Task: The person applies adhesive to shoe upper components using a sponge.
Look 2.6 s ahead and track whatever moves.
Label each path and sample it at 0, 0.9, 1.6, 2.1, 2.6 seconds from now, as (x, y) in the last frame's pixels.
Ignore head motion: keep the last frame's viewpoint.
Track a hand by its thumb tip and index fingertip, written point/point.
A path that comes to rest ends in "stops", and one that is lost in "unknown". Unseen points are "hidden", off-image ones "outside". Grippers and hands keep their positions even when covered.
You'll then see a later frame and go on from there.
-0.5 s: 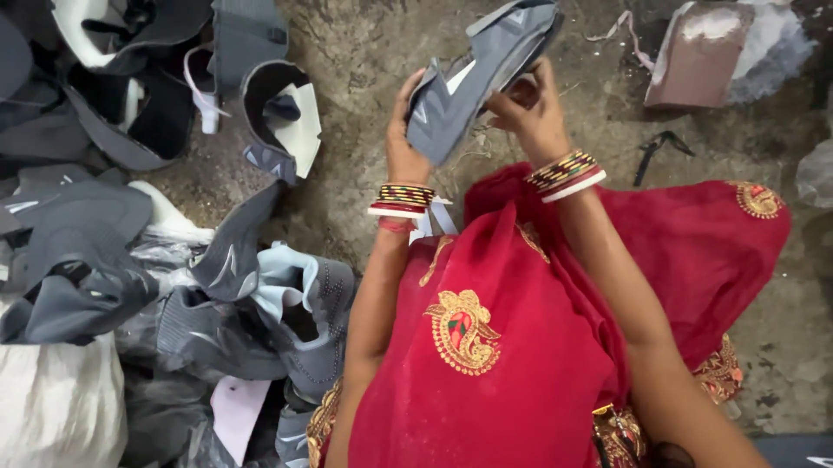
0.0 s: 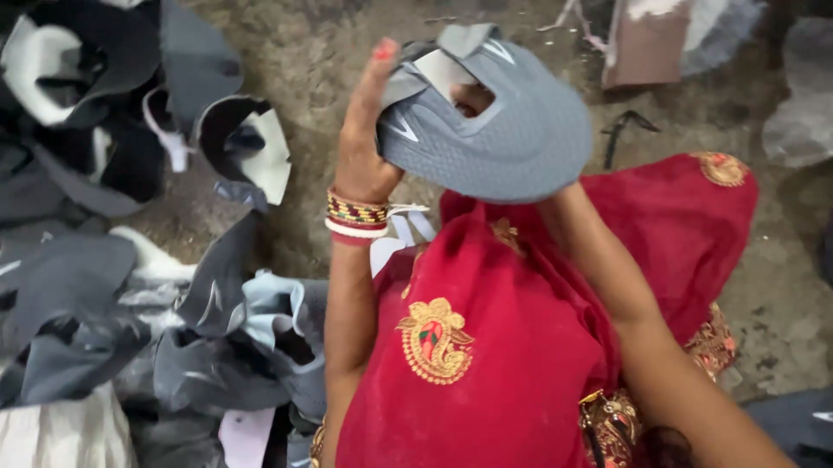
gray fabric shoe upper: (484, 120) (427, 43) (455, 37) (427, 58) (394, 52)
brown sponge block with white adhesive: (648, 39) (669, 28) (455, 76) (427, 76) hidden
left hand: (415, 114)/(376, 50) (375, 15)/(393, 23) (410, 17)/(411, 17) (401, 77)/(389, 50) (372, 79)/(367, 66)
right hand: (471, 90)/(476, 79) (613, 52)/(661, 2) (470, 102)/(457, 69) (418, 120)/(406, 88) (432, 78)/(414, 50)

